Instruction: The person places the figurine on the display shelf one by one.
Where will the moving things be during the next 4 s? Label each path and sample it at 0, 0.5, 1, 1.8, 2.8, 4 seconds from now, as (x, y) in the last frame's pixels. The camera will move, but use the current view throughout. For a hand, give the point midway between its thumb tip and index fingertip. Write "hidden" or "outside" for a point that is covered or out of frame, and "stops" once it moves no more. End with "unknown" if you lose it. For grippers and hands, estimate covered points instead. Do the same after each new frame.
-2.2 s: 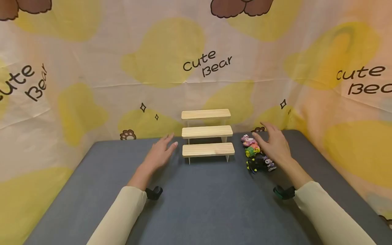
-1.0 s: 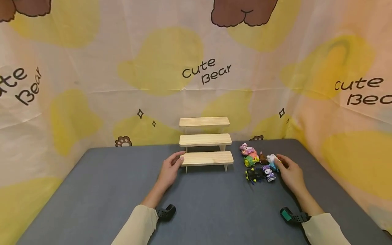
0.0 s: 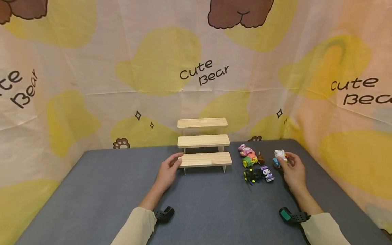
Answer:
yellow figurine with white hat: (279, 157) (280, 160) (281, 162) (279, 162) (278, 162) (273, 145)
right hand: (279, 155) (277, 156) (275, 159) (274, 157) (271, 158) (266, 141)

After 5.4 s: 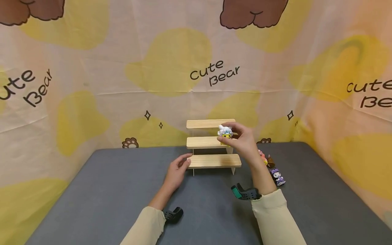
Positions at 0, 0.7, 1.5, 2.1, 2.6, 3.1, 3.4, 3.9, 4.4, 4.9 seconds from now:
yellow figurine with white hat: (225, 133) (212, 144) (206, 150) (202, 153) stops
right hand: (217, 133) (204, 144) (197, 150) (194, 154) (192, 156) (191, 156) (192, 156) (191, 154) (192, 153) (203, 148)

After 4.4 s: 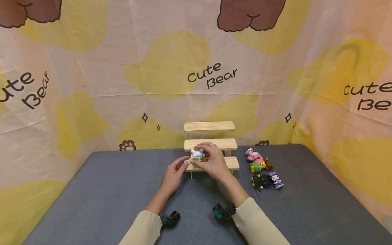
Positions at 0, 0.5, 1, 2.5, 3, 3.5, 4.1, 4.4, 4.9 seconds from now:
right hand: (189, 155) (201, 150) (229, 159) (271, 169) (269, 172) (269, 174) (273, 170) stops

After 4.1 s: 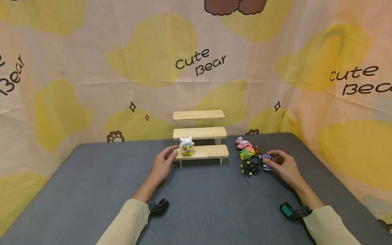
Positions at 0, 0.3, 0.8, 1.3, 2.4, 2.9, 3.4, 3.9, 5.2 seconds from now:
purple figurine with black ears: (266, 161) (266, 161) (266, 162) (266, 162) (266, 157) (258, 154) (251, 145) (238, 134) (217, 131)
right hand: (263, 158) (263, 158) (263, 159) (261, 158) (263, 154) (254, 151) (247, 144) (234, 132) (212, 130)

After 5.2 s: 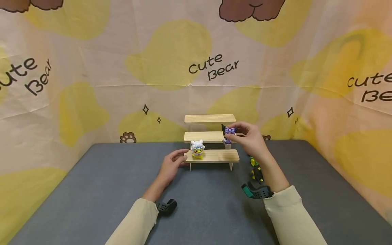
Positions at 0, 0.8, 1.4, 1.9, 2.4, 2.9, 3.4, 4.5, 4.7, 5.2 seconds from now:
purple figurine with black ears: (228, 134) (224, 142) (221, 148) stops
right hand: (223, 133) (219, 142) (216, 147) (216, 149) (215, 150) (224, 141) (240, 135) (263, 150) (263, 152) (261, 153)

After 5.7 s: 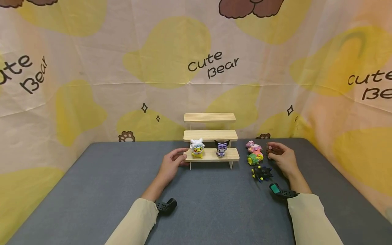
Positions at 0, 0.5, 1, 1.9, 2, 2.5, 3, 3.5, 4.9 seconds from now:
small brown figurine: (271, 151) (270, 150) (268, 150) (268, 149) (269, 149) (272, 149) (271, 145) (271, 135) (247, 181)
right hand: (265, 149) (265, 148) (262, 149) (263, 148) (263, 149) (264, 149) (264, 145) (264, 135) (243, 141)

